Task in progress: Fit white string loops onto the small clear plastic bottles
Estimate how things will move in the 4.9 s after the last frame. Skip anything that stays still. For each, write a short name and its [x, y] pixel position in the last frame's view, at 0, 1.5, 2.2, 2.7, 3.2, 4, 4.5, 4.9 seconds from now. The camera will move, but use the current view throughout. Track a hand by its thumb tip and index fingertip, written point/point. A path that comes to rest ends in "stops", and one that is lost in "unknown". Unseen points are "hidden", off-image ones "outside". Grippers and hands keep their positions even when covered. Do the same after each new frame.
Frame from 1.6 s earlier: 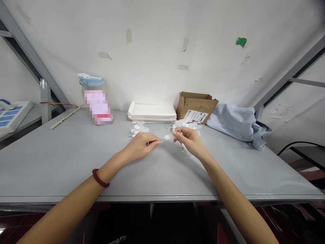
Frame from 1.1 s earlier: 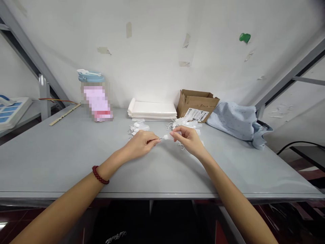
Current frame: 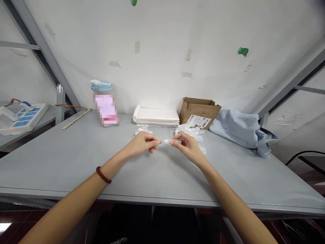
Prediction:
small clear plastic bottle with string loop: [170, 142] [168, 143] [150, 127] [144, 126] [143, 125] [143, 125] [143, 125] hidden
small clear plastic bottle with string loop: hidden hidden hidden [193, 137] [189, 139] [173, 133] [171, 135] [168, 137]
left hand: [162, 143]/[157, 149] [162, 141]/[159, 146] [143, 126]/[142, 130] [136, 125]/[137, 127] unknown
right hand: [170, 141]/[173, 142] [169, 144]/[169, 142] [176, 139]/[175, 135] [188, 137]/[188, 136] [185, 140]/[186, 139] [173, 134]/[171, 132] [172, 137]/[169, 135] [169, 139]/[167, 136]

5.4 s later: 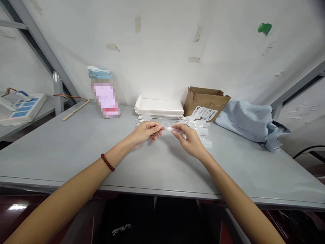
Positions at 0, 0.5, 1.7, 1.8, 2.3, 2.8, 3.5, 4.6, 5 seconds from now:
small clear plastic bottle with string loop: [172, 129] [172, 129] [172, 130] [172, 131] [170, 131] [170, 130] [169, 132] [169, 133] [150, 114]
left hand: [164, 126]/[164, 132] [164, 126]/[164, 132] [164, 127]/[164, 133] [164, 128]/[164, 133] [163, 129]/[162, 136] [162, 127]/[161, 133] [165, 130]/[161, 137] [163, 130]/[161, 137] [146, 112]/[145, 119]
right hand: [173, 131]/[170, 129] [173, 131]/[171, 129] [174, 131]/[170, 130] [173, 132]/[170, 131] [172, 133]/[169, 132] [172, 133]/[168, 131] [173, 134]/[168, 131] [172, 135]/[168, 132] [177, 132]/[178, 125]

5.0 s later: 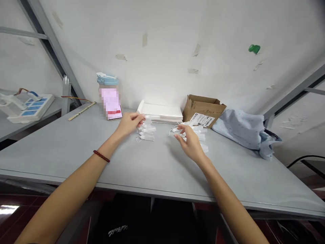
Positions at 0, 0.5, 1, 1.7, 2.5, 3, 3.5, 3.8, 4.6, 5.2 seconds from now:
small clear plastic bottle with string loop: [151, 118] [157, 123] stops
small clear plastic bottle with string loop: hidden [191, 143] [186, 147] [184, 139] [177, 140] [176, 139] [175, 140] [175, 140] [176, 140] [173, 141]
left hand: [148, 116]/[146, 123] [140, 111]/[139, 110] [165, 137]/[166, 136] [167, 142]/[171, 136] [169, 136]/[169, 140] stops
right hand: [176, 135]/[176, 129] [188, 145]/[192, 146] [189, 150]/[188, 151] [185, 136]/[183, 132] [177, 140]/[177, 141] [176, 140]/[176, 141] [175, 141]/[175, 142] stops

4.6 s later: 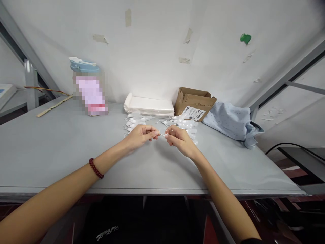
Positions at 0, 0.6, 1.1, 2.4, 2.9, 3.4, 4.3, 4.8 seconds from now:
small clear plastic bottle with string loop: [167, 136] [164, 136] [162, 136] [136, 114] hidden hidden hidden hidden
small clear plastic bottle with string loop: hidden hidden hidden [168, 122] [169, 121] [163, 125] [159, 127] [159, 128]
left hand: [160, 133]/[159, 137] [159, 133]/[158, 138] [158, 133]/[157, 139] [122, 108]/[123, 108] [130, 111]/[132, 110] [150, 125]/[150, 128] [152, 123]/[151, 128] [153, 126]/[152, 130]
right hand: [166, 136]/[167, 137] [163, 136]/[165, 137] [161, 138]/[163, 136] [171, 123]/[166, 122] [170, 124]/[165, 121] [165, 129]/[161, 125] [162, 132]/[159, 127] [162, 132]/[159, 131]

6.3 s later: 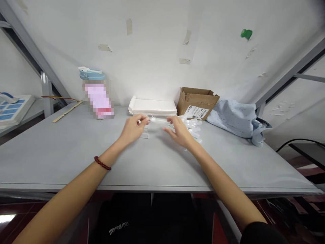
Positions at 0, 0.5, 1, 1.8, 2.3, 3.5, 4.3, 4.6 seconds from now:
small clear plastic bottle with string loop: [157, 120] [147, 119] [147, 119] hidden hidden hidden hidden hidden
small clear plastic bottle with string loop: hidden [188, 122] [181, 120] [163, 125] [163, 126] [162, 129] stops
left hand: [148, 120]/[148, 125] [132, 112]/[133, 111] [141, 117]/[143, 117] [157, 125]/[157, 132] [156, 124]/[157, 130] [156, 129]/[157, 132] [157, 130]/[157, 126] [157, 126]/[156, 133]
right hand: [165, 128]/[166, 121] [193, 124]/[188, 120] [183, 122]/[179, 118] [168, 128]/[162, 125] [167, 129]/[161, 126] [166, 131]/[159, 127] stops

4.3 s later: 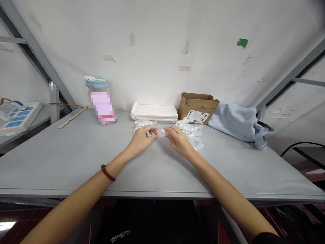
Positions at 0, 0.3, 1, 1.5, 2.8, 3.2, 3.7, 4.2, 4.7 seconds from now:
small clear plastic bottle with string loop: [164, 131] [163, 133] [161, 136] [144, 123] hidden hidden hidden hidden hidden
small clear plastic bottle with string loop: hidden hidden hidden [183, 123] [169, 128] [166, 130] stops
left hand: [159, 135]/[159, 131] [159, 131]/[158, 138] [157, 133]/[156, 140] [137, 123]/[137, 129] [158, 130]/[158, 136] [158, 130]/[159, 135] [158, 131]/[159, 136] stops
right hand: [167, 134]/[160, 129] [166, 135]/[160, 132] [164, 138]/[158, 134] [189, 126]/[181, 120] [173, 129]/[168, 127] [171, 130]/[165, 129] [172, 131]/[166, 128] [171, 132]/[164, 130] [171, 133]/[163, 130]

